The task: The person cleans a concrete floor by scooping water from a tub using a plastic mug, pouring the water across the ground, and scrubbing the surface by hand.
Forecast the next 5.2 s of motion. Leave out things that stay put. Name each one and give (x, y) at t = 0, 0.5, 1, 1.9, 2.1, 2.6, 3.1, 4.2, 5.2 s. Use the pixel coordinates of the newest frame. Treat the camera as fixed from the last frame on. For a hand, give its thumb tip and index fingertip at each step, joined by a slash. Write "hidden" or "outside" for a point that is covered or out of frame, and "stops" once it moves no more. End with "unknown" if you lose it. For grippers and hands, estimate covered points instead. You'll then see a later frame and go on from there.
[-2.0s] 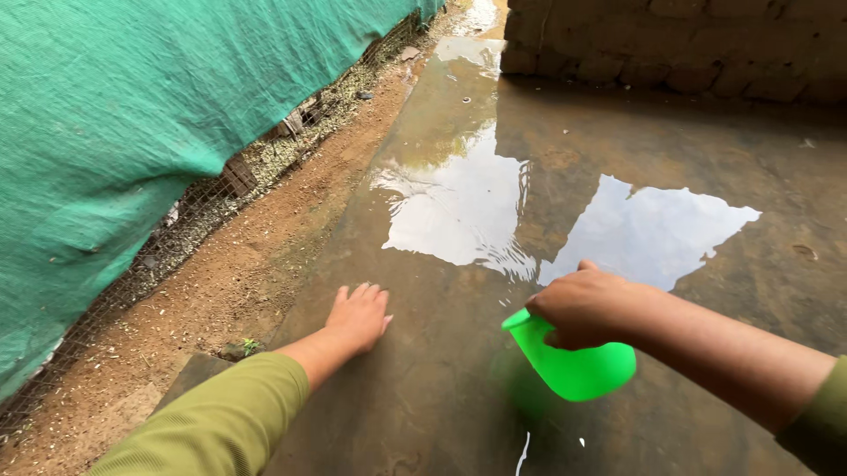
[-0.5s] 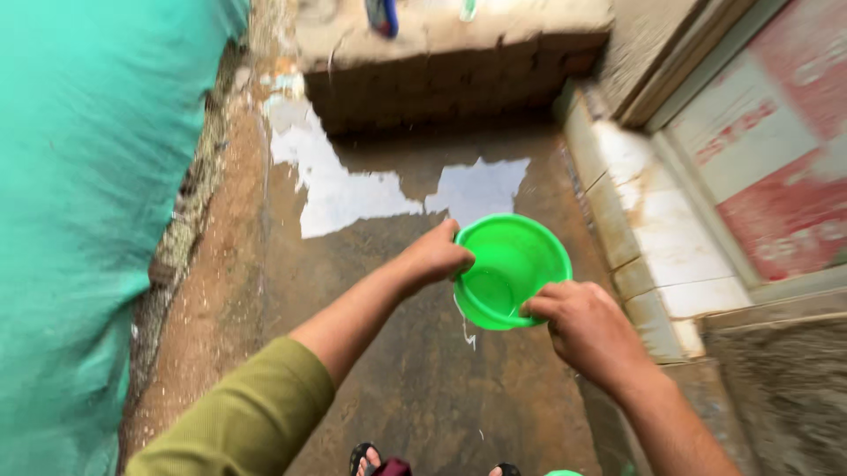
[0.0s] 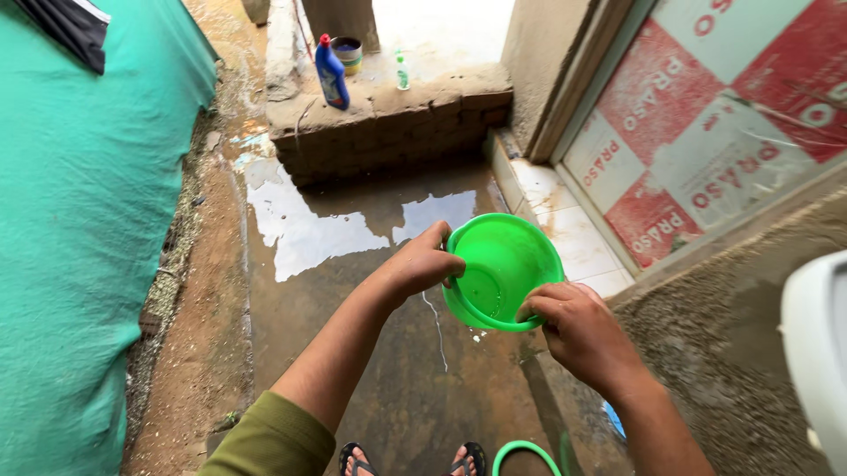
green plastic mug: (503, 272) (568, 314) outside outside hidden hidden hidden hidden outside
left hand: (459, 266)/(452, 251) (527, 305)/(523, 273) (625, 460)/(621, 416) outside unknown
right hand: (547, 323)/(525, 318) (612, 388)/(607, 363) outside unknown

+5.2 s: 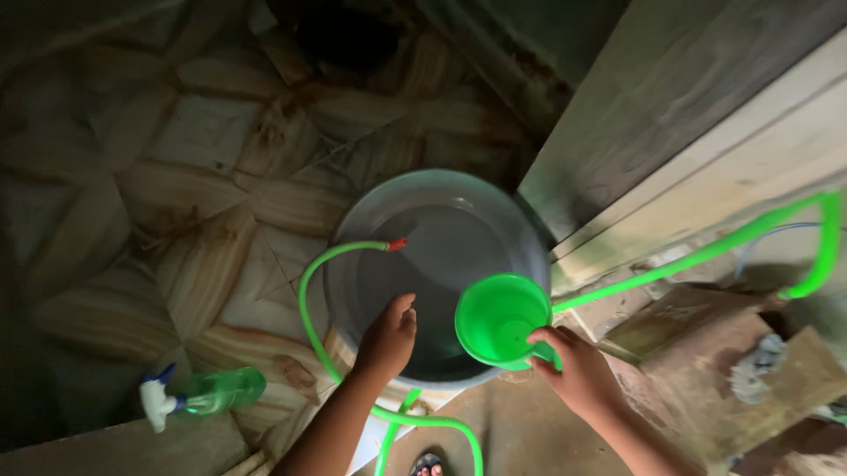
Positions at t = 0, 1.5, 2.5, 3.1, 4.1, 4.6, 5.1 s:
green plastic mug: (503, 321) (456, 326) outside outside outside outside outside
left hand: (412, 313)/(413, 301) (422, 333)/(418, 333) outside outside outside outside outside
right hand: (531, 359)/(535, 340) (467, 362)/(474, 351) outside outside outside outside outside

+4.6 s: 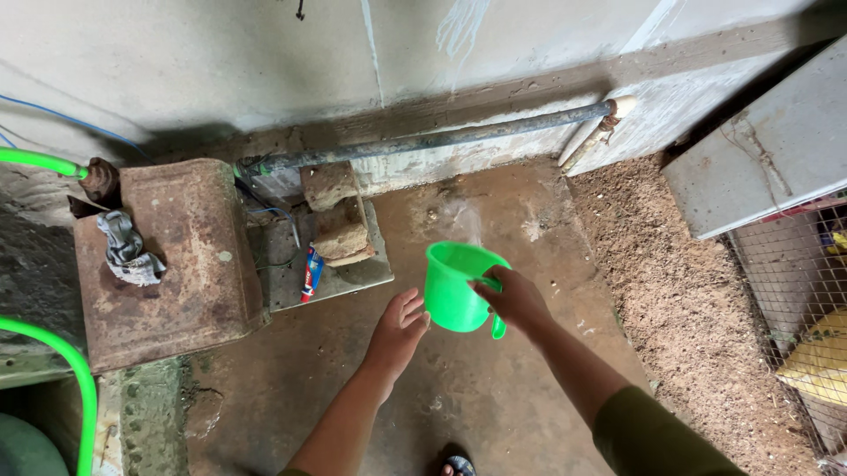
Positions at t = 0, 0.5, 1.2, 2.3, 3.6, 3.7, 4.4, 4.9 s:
green plastic mug: (462, 287) (432, 337) (481, 277) (61, 436) outside outside outside outside
left hand: (425, 316)/(415, 292) (400, 306)/(395, 296) (435, 291)/(431, 281) (53, 473)/(48, 457) outside outside outside outside
right hand: (471, 284)/(480, 286) (455, 330)/(462, 326) (503, 271)/(511, 274) outside/(80, 454) outside outside outside outside

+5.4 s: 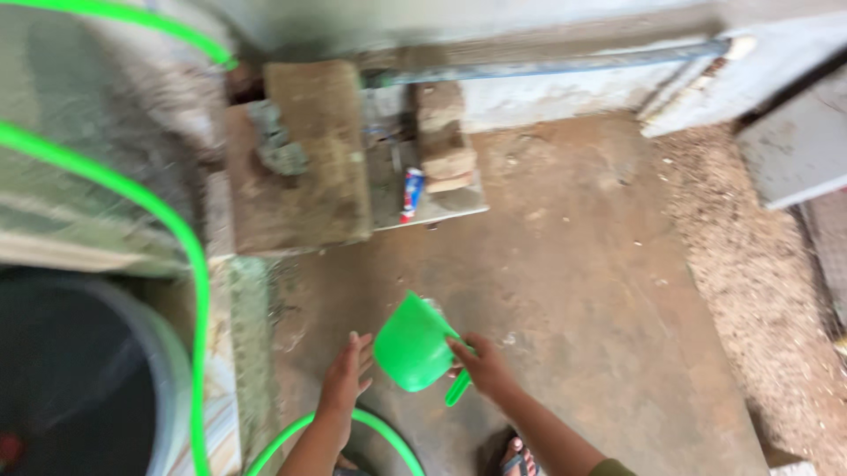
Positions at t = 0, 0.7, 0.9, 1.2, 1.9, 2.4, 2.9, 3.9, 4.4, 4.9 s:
green plastic mug: (416, 344) (530, 318) (513, 326) (569, 249) (555, 246) (419, 264) (239, 313) (43, 429) (105, 368) (136, 400)
large grey water tub: (79, 377) (79, 377) (79, 377) (79, 377) (79, 377) (79, 377) (79, 377) (70, 417) (90, 400) (100, 404)
left hand: (347, 340)/(365, 340) (469, 302)/(470, 307) (467, 292)/(469, 298) (518, 272)/(511, 273) (476, 273)/(476, 274) (364, 298)/(377, 298) (215, 372)/(241, 363) outside outside outside
right hand: (450, 343)/(452, 347) (542, 348)/(550, 337) (538, 331)/(540, 325) (615, 251)/(604, 261) (577, 260)/(585, 251) (444, 294)/(449, 275) (275, 345)/(282, 323) (84, 451)/(81, 432) (145, 399)/(142, 401) (171, 440)/(176, 433)

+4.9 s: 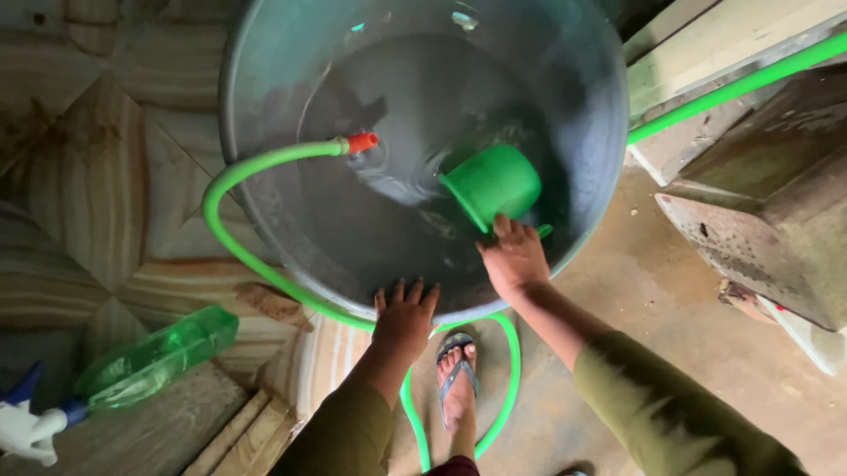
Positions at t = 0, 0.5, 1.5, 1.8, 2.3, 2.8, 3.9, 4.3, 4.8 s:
green plastic mug: (492, 188) (430, 209) (645, 345) (762, 468) outside outside outside outside outside
large grey water tub: (423, 132) (419, 132) (404, 105) (404, 105) (404, 105) (404, 105) hidden hidden hidden
left hand: (437, 322)/(436, 285) (432, 325)/(433, 287) (478, 282)/(458, 255) (632, 319)/(626, 337) outside outside outside outside outside
right hand: (482, 248)/(488, 247) (443, 250)/(437, 233) (660, 434)/(658, 411) outside outside outside outside outside outside

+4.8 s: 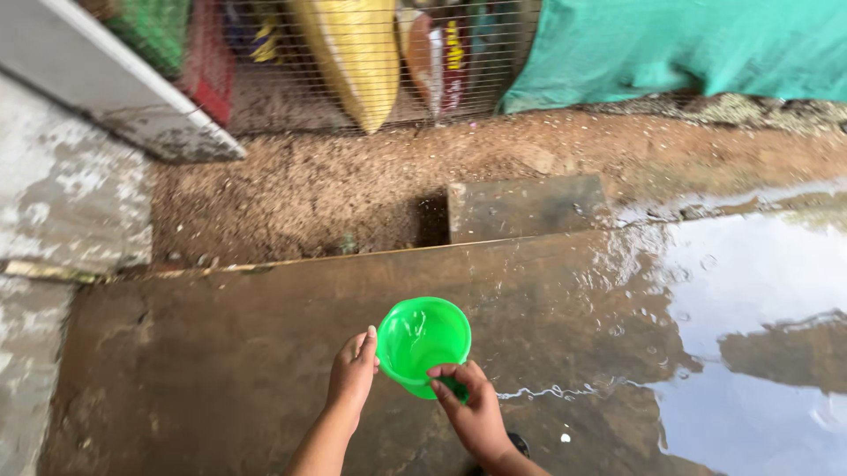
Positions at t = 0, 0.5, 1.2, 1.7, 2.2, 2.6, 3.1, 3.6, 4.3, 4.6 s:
green plastic mug: (423, 346) (608, 324) (578, 289) (808, 318) outside outside outside outside outside outside
left hand: (373, 330)/(383, 345) (518, 299)/(514, 311) (520, 265)/(507, 276) (742, 283)/(729, 285) outside outside outside outside outside outside
right hand: (434, 386)/(434, 375) (600, 344)/(600, 337) (582, 322)/(585, 312) (803, 325)/(795, 322) outside outside outside outside outside outside

